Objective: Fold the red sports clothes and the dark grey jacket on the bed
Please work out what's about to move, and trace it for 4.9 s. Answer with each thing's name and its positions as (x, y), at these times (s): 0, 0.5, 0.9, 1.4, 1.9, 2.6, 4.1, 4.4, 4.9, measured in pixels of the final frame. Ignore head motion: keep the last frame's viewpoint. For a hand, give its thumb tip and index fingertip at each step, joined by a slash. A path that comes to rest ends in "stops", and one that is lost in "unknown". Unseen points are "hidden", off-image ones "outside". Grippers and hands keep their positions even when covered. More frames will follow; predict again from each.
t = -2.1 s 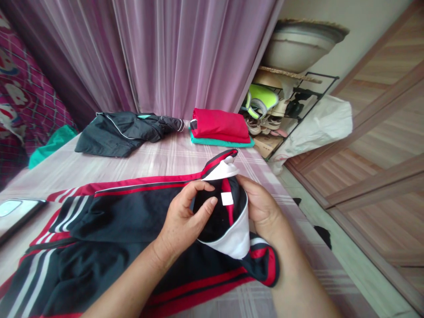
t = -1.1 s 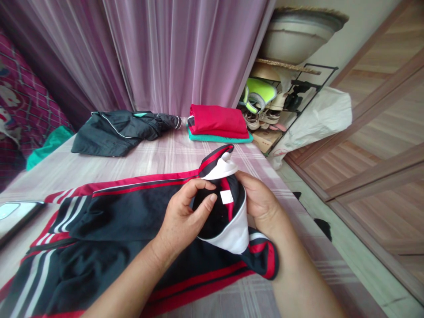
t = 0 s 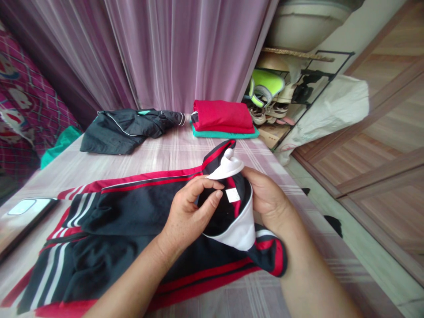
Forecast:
red and black sports jacket: (151, 230) (150, 229) (150, 229) (150, 229) (172, 238) (178, 237) stops
left hand: (221, 192)/(223, 190) (222, 192)/(223, 189) (222, 193)/(223, 189) (221, 193)/(223, 189) (203, 182)/(204, 178) (205, 198)/(207, 193) stops
right hand: (230, 167)/(222, 163) (232, 165)/(224, 161) (231, 166)/(222, 164) (231, 165)/(222, 163) (280, 164)/(279, 161) (253, 185)/(260, 195) (265, 188)/(271, 193) (271, 187)/(272, 191) (242, 170)/(234, 165)

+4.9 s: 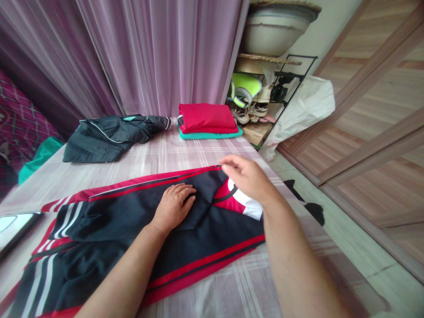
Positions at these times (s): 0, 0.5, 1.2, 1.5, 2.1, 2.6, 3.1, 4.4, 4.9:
red and black sports jacket: (169, 235) (171, 233) (171, 236) (167, 238) (169, 238) (156, 251) (145, 266) (158, 253) (144, 278)
left hand: (195, 197)/(197, 191) (195, 196)/(197, 192) (195, 196)/(197, 191) (195, 197)/(197, 191) (158, 216)/(157, 202) (136, 233)/(136, 218) (13, 288)/(36, 275) outside/(16, 311) (64, 273)/(72, 238)
right hand: (224, 167)/(218, 163) (219, 175)/(215, 173) (216, 175)/(211, 170) (218, 176)/(213, 171) (207, 197)/(203, 188) (200, 212)/(197, 199) (200, 216)/(198, 205) stops

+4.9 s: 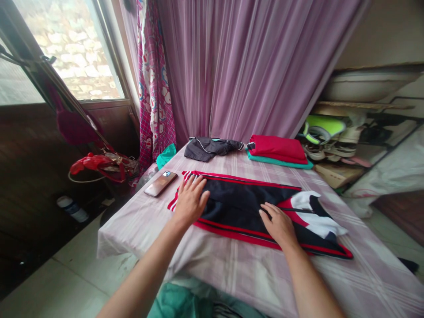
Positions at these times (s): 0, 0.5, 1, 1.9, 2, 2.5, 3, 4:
left hand: (205, 193)/(205, 182) (217, 194)/(212, 188) (207, 186)/(201, 177) (203, 194)/(200, 186) (203, 194)/(200, 187) (188, 186)/(183, 184) (181, 194)/(171, 205) (179, 210)/(173, 210)
right hand: (262, 211)/(260, 206) (262, 211)/(260, 206) (261, 211)/(258, 205) (262, 211)/(257, 204) (262, 210)/(258, 204) (261, 211)/(258, 205) (247, 200)/(243, 195) (191, 175)/(192, 177)

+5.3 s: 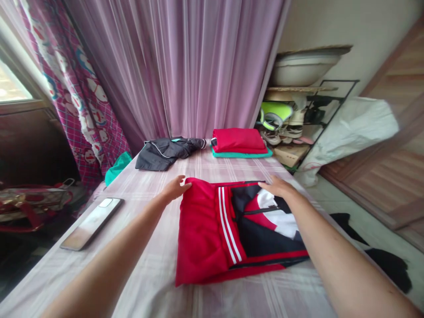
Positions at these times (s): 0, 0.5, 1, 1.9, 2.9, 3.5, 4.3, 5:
red and black sports jacket: (232, 228) (207, 202) (194, 205) (195, 216) (195, 212) (193, 215) (191, 212) (193, 208)
left hand: (191, 184)/(187, 178) (170, 196)/(163, 195) (156, 216)/(154, 217) (166, 214)/(157, 227) (158, 211)/(155, 205) (176, 231)/(178, 215) (147, 256)/(154, 238) (153, 185)/(151, 190)
right hand: (259, 183)/(267, 178) (213, 145)/(213, 137) (226, 186)/(229, 185) (223, 206)/(228, 215) (231, 204)/(233, 199) (217, 227)/(213, 210) (245, 236)/(234, 224) (222, 179)/(225, 176)

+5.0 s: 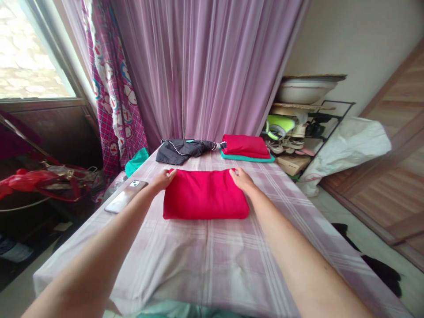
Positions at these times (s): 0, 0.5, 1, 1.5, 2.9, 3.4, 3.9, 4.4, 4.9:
left hand: (176, 171)/(172, 176) (182, 182)/(175, 172) (199, 187)/(197, 180) (187, 191)/(188, 185) (172, 201)/(169, 194) (171, 203)/(170, 197) (171, 204)/(170, 199) (169, 208)/(169, 199) (172, 211)/(171, 201)
right hand: (230, 172)/(232, 171) (230, 184)/(232, 178) (202, 187)/(204, 181) (229, 192)/(226, 186) (241, 199)/(238, 196) (239, 199)/(238, 196) (239, 201)/(239, 196) (243, 198)/(240, 202) (240, 208)/(242, 218)

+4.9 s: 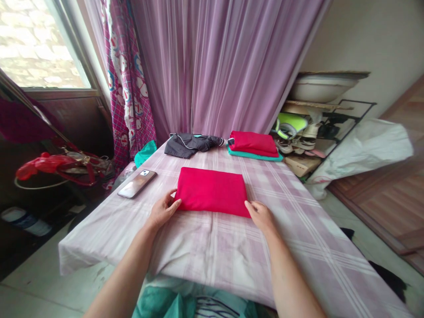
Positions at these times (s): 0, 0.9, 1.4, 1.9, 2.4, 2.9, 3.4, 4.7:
left hand: (180, 199)/(179, 190) (198, 172)/(197, 167) (205, 177)/(201, 172) (206, 177)/(203, 174) (199, 173)/(199, 172) stops
right hand: (245, 201)/(247, 211) (230, 173)/(231, 164) (215, 178)/(216, 174) (222, 173)/(221, 179) stops

